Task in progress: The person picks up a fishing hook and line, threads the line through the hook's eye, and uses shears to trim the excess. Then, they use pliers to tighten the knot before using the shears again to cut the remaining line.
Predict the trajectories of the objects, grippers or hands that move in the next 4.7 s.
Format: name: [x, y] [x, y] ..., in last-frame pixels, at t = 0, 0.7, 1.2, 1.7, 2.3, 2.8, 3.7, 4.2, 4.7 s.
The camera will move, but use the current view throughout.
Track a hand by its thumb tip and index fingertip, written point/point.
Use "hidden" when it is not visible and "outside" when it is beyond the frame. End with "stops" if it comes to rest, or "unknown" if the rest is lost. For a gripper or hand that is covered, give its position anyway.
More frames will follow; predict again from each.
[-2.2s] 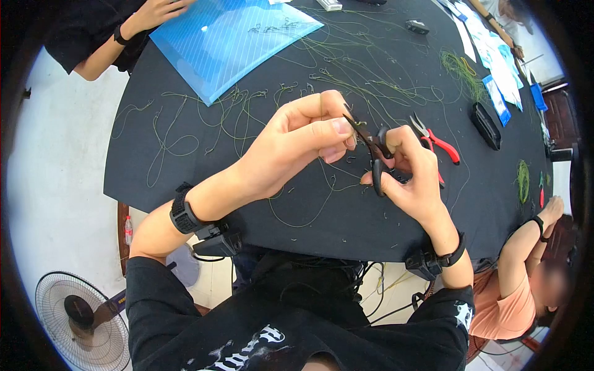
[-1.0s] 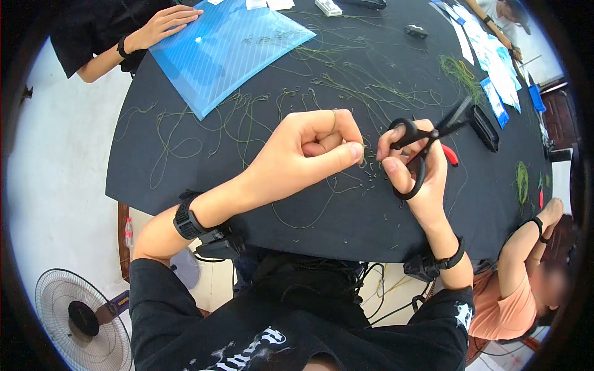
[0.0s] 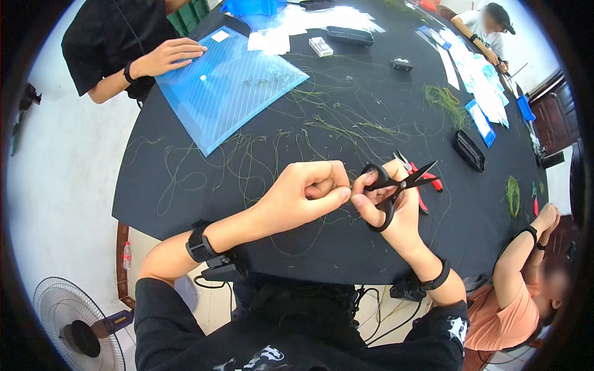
black scissors: [401, 185] [404, 191] [364, 200] [357, 195] [357, 196] [355, 201] [357, 194] [356, 199] [358, 194]
green fishing line with hook: [351, 193] [352, 197] [341, 177] [340, 175] [339, 172] [343, 174] [341, 170] stops
left hand: [346, 193]/[339, 197] [345, 197]/[338, 200] [336, 176]/[327, 186] [334, 176]/[329, 183] [331, 171]/[337, 179] [334, 173]/[335, 182] [337, 166]/[331, 176] [336, 172]/[336, 180] [338, 167]/[333, 176]
right hand: [353, 199]/[371, 181] [355, 202]/[373, 182] [343, 234]/[380, 206] [343, 219]/[373, 201] [342, 213]/[378, 206] [337, 231]/[368, 209] [340, 224]/[379, 209] [335, 239]/[370, 213] [337, 225]/[378, 209]

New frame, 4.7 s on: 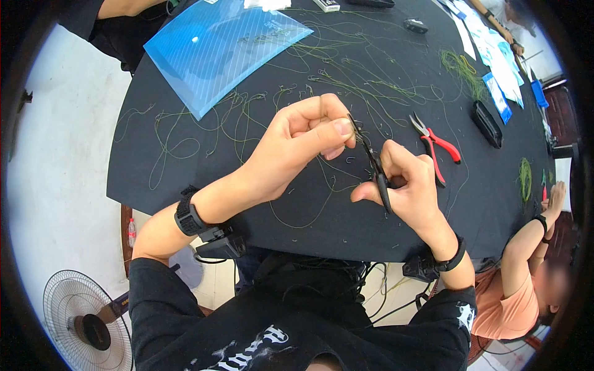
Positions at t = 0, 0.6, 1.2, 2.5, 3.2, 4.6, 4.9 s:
black scissors: [372, 160] [385, 166] [376, 166] [380, 162] [387, 161] [438, 154] [437, 160]
green fishing line with hook: [355, 128] [362, 144] [362, 149] [360, 134] [359, 133] [369, 167] [368, 167]
left hand: [351, 125]/[345, 136] [356, 144]/[341, 153] [357, 151]/[348, 155] [354, 133]/[346, 142] [352, 131]/[347, 142] [363, 170]/[355, 170] [362, 170]/[355, 170]
right hand: [348, 196]/[395, 179] [354, 219]/[392, 176] [348, 207]/[390, 171] [349, 195]/[393, 175] [354, 200]/[391, 175] [373, 166]/[390, 140] [373, 170]/[394, 147]

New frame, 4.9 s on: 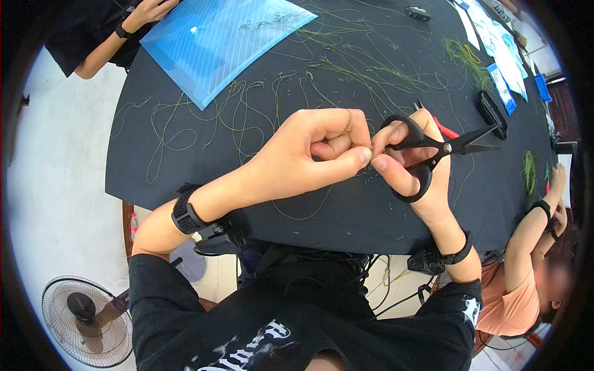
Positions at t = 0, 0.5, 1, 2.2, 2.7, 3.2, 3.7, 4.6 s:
black scissors: [444, 148] [389, 163] [378, 159] [380, 152] [386, 149] [457, 153] [431, 145] [438, 135]
green fishing line with hook: [371, 155] [363, 141] [360, 133] [357, 123] [354, 141] [365, 162] [366, 166] [364, 159]
left hand: [365, 158]/[357, 159] [359, 144]/[349, 146] [354, 133]/[338, 140] [349, 122]/[347, 129] [350, 134]/[333, 147] [363, 163]/[352, 167] [357, 169]/[350, 172] [354, 161]/[345, 163]
right hand: [377, 159]/[398, 134] [357, 208]/[402, 173] [355, 190]/[400, 168] [359, 166]/[403, 161] [357, 185]/[399, 161] [385, 157]/[408, 129] [367, 165]/[387, 147] [374, 154]/[394, 138]

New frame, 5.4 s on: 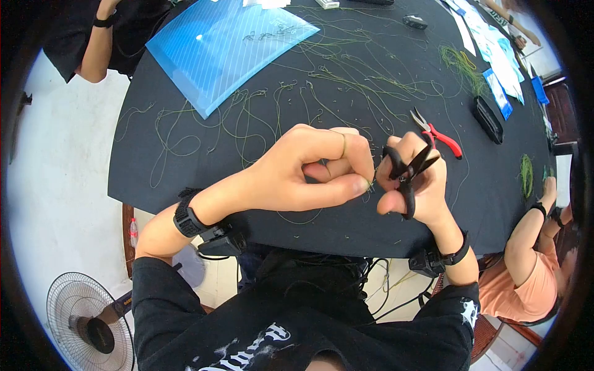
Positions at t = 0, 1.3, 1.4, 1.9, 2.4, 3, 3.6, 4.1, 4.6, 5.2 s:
black scissors: [407, 176] [380, 165] [380, 165] [380, 164] [381, 165] [389, 176] [437, 156] [447, 177] [440, 180] [440, 181]
green fishing line with hook: [369, 185] [362, 158] [362, 156] [361, 151] [361, 150] [361, 157] [365, 158] [374, 164] stops
left hand: [358, 188]/[356, 183] [352, 159]/[357, 154] [350, 157]/[354, 152] [350, 152]/[352, 148] [349, 153]/[354, 147] [344, 156]/[356, 149] [353, 158]/[331, 158] [355, 166]/[363, 162] [353, 164]/[363, 162] unknown
right hand: [370, 209]/[396, 176] [356, 193]/[394, 166] [356, 193]/[394, 166] [355, 192]/[395, 169] [359, 191]/[399, 169] [365, 210]/[396, 175] [371, 166]/[393, 143] [380, 167]/[410, 146] [374, 172]/[403, 147] [377, 167]/[405, 146]

